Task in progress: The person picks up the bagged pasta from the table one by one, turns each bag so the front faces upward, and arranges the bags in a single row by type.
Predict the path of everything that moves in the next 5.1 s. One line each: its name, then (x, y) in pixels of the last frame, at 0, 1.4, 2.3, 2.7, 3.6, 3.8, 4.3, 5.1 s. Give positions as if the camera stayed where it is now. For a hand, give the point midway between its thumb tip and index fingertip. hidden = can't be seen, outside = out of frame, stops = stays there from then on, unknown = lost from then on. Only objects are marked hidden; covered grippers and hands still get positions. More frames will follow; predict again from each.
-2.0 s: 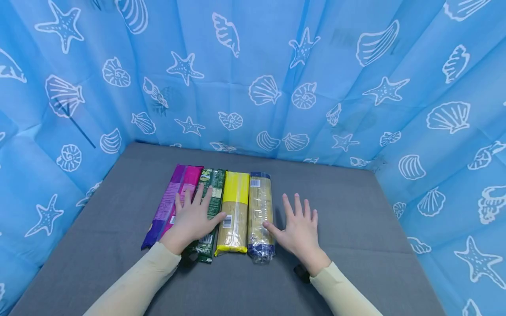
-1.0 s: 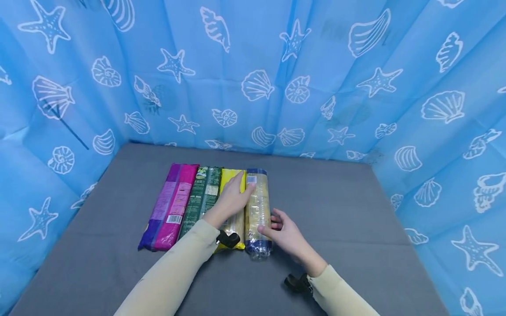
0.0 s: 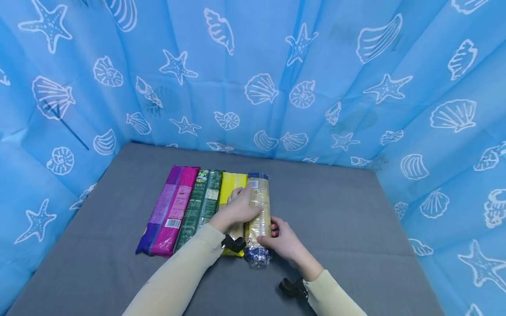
clear and blue spaghetti bag: (259, 219) (260, 220) (265, 216) (267, 210) (265, 195) (263, 196) (260, 201) (262, 215)
left hand: (262, 194) (269, 184) (271, 178) (268, 175) (259, 175) (256, 176) (254, 179) (258, 183)
right hand: (268, 229) (265, 230) (271, 223) (276, 214) (277, 212) (274, 215) (269, 224) (275, 220)

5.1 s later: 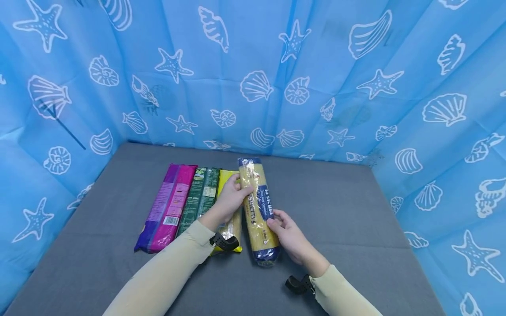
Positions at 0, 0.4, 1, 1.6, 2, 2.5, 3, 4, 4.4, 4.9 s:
clear and blue spaghetti bag: (259, 211) (259, 209) (296, 197) (313, 190) stops
yellow spaghetti bag: (229, 211) (229, 211) (229, 211) (229, 211) (229, 211) (229, 211) (229, 211) (229, 211) (229, 215) (228, 224)
left hand: (255, 180) (253, 181) (296, 212) (318, 212) (318, 210) (312, 213) (275, 194) (233, 174) (236, 176) (234, 181)
right hand: (272, 216) (276, 211) (311, 201) (329, 192) (325, 193) (328, 192) (308, 186) (246, 217) (242, 220) (239, 226)

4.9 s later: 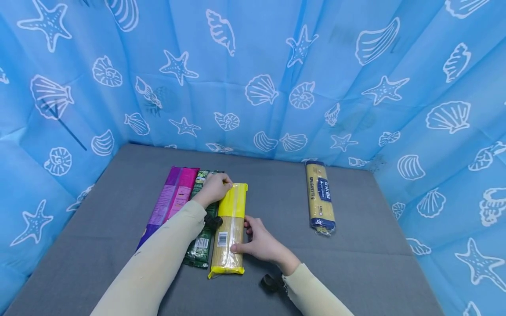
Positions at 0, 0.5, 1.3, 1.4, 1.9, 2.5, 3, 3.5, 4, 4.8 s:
yellow spaghetti bag: (230, 228) (230, 231) (228, 217) (230, 213) (242, 206) (253, 192) (251, 196) (249, 196) (247, 196) (248, 209)
left hand: (236, 185) (237, 185) (229, 168) (228, 165) (233, 163) (241, 163) (237, 169) (235, 172) (234, 168) (238, 174)
right hand: (242, 230) (242, 231) (239, 221) (240, 218) (254, 211) (264, 207) (259, 211) (261, 212) (263, 216) (266, 214)

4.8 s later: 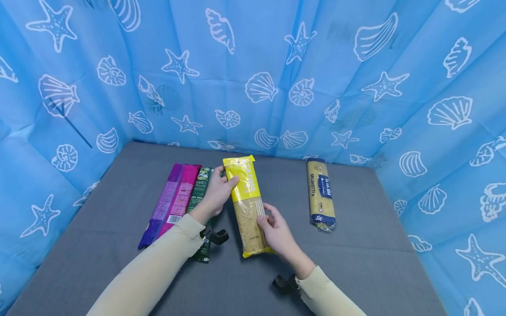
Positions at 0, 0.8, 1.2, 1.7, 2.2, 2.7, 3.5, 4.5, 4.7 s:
yellow spaghetti bag: (248, 205) (260, 198) (283, 188) (298, 188) stops
left hand: (238, 170) (253, 184) (280, 200) (298, 207) (297, 204) (290, 203) (249, 181) (218, 171) (218, 172)
right hand: (265, 210) (276, 203) (297, 192) (311, 191) (311, 191) (306, 194) (276, 194) (216, 228) (213, 232)

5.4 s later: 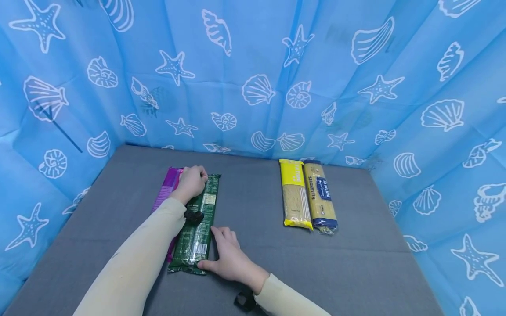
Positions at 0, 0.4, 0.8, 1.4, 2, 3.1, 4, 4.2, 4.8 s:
green Olivoilà pasta bag with red label: (196, 222) (198, 223) (200, 221) (212, 213) (228, 204) (230, 192) (227, 195) (227, 195) (228, 200)
left hand: (212, 178) (215, 176) (213, 172) (211, 165) (220, 162) (218, 169) (211, 172) (209, 169) (219, 165)
right hand: (208, 243) (211, 241) (215, 236) (226, 227) (241, 216) (247, 213) (242, 217) (241, 216) (247, 209)

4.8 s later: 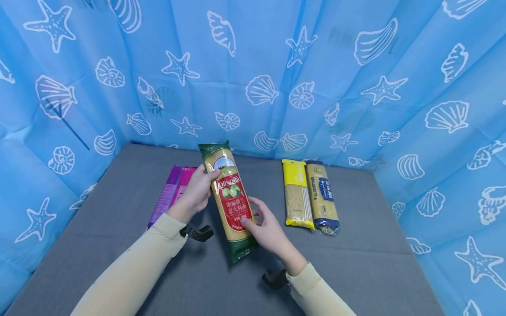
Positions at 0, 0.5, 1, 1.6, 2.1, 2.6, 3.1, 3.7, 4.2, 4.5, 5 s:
green Olivoilà pasta bag with red label: (230, 198) (237, 203) (252, 202) (267, 194) stops
left hand: (222, 164) (235, 176) (250, 198) (264, 208) (266, 210) (265, 211) (239, 197) (206, 184) (191, 173) (190, 175) (190, 179)
right hand: (249, 208) (255, 208) (267, 206) (280, 197) (280, 194) (276, 195) (268, 192) (230, 204) (197, 223) (193, 226) (187, 230)

